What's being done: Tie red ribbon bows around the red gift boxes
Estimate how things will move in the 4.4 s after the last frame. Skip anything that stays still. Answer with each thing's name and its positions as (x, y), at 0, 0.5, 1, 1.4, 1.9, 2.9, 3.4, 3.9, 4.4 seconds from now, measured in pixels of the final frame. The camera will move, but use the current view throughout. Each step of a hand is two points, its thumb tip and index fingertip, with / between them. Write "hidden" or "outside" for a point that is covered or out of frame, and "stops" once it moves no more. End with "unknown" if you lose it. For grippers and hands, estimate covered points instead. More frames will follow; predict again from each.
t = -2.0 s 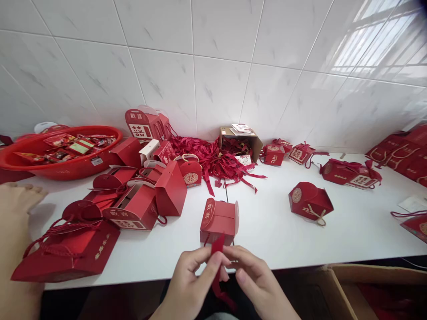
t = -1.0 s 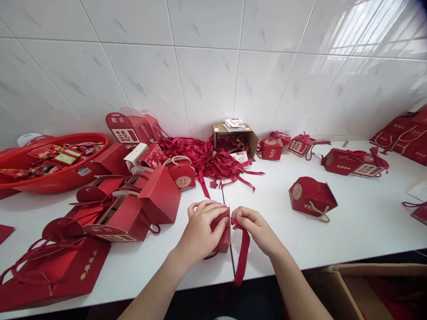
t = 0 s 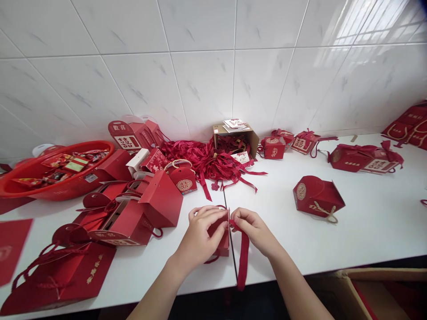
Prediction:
small red gift box with red cord handles: (220, 236) (216, 237) (206, 235) (201, 243) (203, 244) (204, 245) (206, 247) (218, 241) (218, 241)
red satin ribbon: (244, 249) (234, 246) (233, 244) (240, 274) (240, 273) (240, 275) (240, 276) (221, 228) (220, 226)
left hand: (224, 222)/(231, 214) (218, 218)/(224, 218) (191, 230)/(190, 220) (190, 235)/(189, 221) (190, 238)/(190, 224) (192, 241)/(191, 226) (192, 240)/(194, 222) (180, 235)/(180, 224) (189, 221)/(179, 237)
right hand: (232, 217)/(238, 227) (227, 215)/(219, 214) (230, 225)/(221, 231) (207, 221)/(203, 228) (208, 221)/(207, 232) (208, 223)/(207, 237) (202, 220)/(201, 225) (242, 233)/(239, 225) (259, 223)/(254, 233)

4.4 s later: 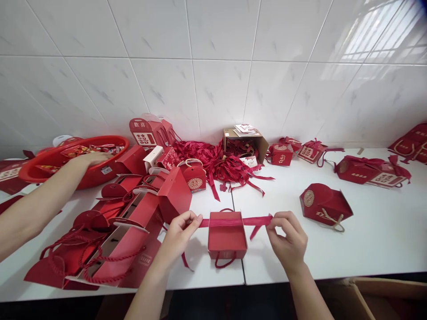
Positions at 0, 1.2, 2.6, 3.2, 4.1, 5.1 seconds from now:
red satin ribbon: (234, 221) (232, 222) (234, 221) (232, 217) (234, 207) (231, 233)
left hand: (204, 215)/(194, 229) (180, 198)/(185, 189) (214, 178)/(209, 171) (234, 195)/(222, 184) (196, 210)/(197, 195) (208, 228)/(207, 235)
right hand: (270, 221)/(266, 231) (288, 208)/(280, 197) (280, 165)/(272, 169) (238, 191)/(225, 190) (277, 206)/(268, 197) (257, 235)/(260, 241)

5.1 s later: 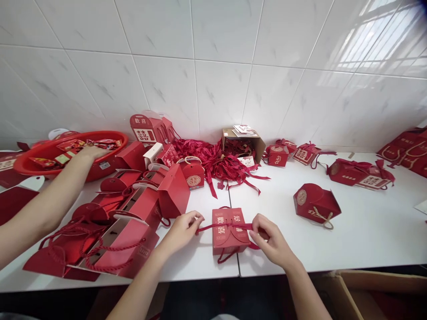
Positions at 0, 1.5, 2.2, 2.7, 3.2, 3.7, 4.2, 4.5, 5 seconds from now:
small red gift box with red cord handles: (230, 231) (222, 246) (220, 253) (218, 243) (294, 169) stops
red satin ribbon: (228, 226) (224, 236) (222, 242) (297, 161) stops
red gift box with gold rope handles: (316, 204) (316, 204) (316, 204) (316, 204) (316, 204) (316, 204) (305, 200) (229, 200) (202, 201)
red satin ribbon: hidden hidden hidden hidden hidden (285, 241) (321, 237) (277, 221) (240, 233)
left hand: (206, 222)/(205, 229) (208, 233)/(208, 241) (204, 231)/(197, 239) (206, 218)/(207, 218) (221, 206)/(222, 198) outside/(239, 311) (215, 302)/(226, 277) (209, 262)/(214, 253) (224, 255)/(225, 271)
right hand: (252, 228)/(255, 235) (246, 241)/(247, 243) (248, 254)/(249, 255) (233, 272)/(229, 232) (248, 202)/(263, 190) (298, 198)/(286, 197) (311, 180)/(306, 188) (273, 202)/(260, 195) (253, 210)/(243, 216)

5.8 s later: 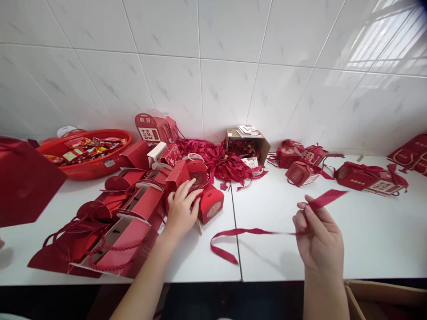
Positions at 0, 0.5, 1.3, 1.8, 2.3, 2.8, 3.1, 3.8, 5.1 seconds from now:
red gift box with gold rope handles: (209, 204) (218, 216) (223, 230) (223, 230) (220, 234) (217, 243) (219, 245) (225, 240) (227, 240)
red satin ribbon: (260, 232) (236, 222) (234, 240) (232, 255) (235, 264) (238, 272) (241, 267) (242, 251) (241, 228)
left hand: (198, 198)/(204, 192) (203, 215)/(214, 204) (213, 230)/(227, 221) (213, 219)/(222, 218) (201, 225)/(203, 220) (204, 233)/(201, 218) (203, 236)/(205, 218) (203, 224)/(205, 228) (186, 221)/(178, 232)
right hand: (306, 208)/(306, 200) (241, 219)/(244, 244) (242, 241)/(251, 271) (231, 229)/(233, 212) unknown

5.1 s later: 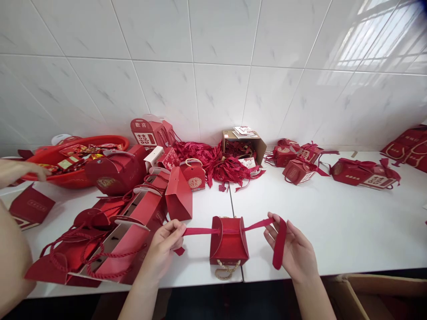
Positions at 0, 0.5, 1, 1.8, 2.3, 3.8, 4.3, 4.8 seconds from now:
red satin ribbon: (240, 229) (233, 233) (231, 233) (237, 228) (238, 229) (217, 204) (220, 209) (226, 228)
left hand: (185, 224)/(178, 236) (195, 229)/(184, 244) (197, 251)/(200, 266) (173, 207)/(177, 201) (195, 195)/(196, 192) (207, 203)/(208, 193) (205, 209)/(215, 201) (177, 225)/(174, 233)
right hand: (286, 220)/(275, 220) (279, 235)/(272, 231) (276, 244)/(268, 254) (276, 213)/(274, 209) (257, 195)/(260, 195) (243, 197)/(222, 195) (244, 198)/(223, 196) (301, 220)/(293, 220)

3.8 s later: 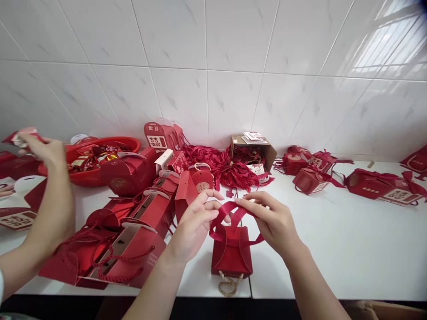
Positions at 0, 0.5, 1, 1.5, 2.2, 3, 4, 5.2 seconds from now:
red gift box with gold rope handles: (232, 252) (232, 252) (232, 252) (232, 252) (237, 275) (232, 262) (225, 256) (371, 203)
red satin ribbon: (230, 212) (233, 218) (237, 237) (239, 242) (239, 256) (229, 244) (227, 236) (384, 195)
plain-sided red gift box: (185, 194) (185, 194) (185, 194) (185, 194) (185, 194) (185, 194) (185, 194) (203, 211)
left hand: (220, 210)/(221, 200) (219, 217)/(228, 209) (187, 230)/(183, 238) (206, 234)/(210, 231) (230, 265)/(239, 262) (220, 252)/(232, 240) (207, 252)/(210, 258) (193, 205)/(177, 189)
right hand: (257, 206)/(235, 203) (257, 207)/(237, 204) (318, 235)/(309, 234) (270, 245)/(265, 229) (255, 257)/(251, 261) (231, 251)/(225, 252) (249, 250)/(254, 255) (231, 213)/(240, 186)

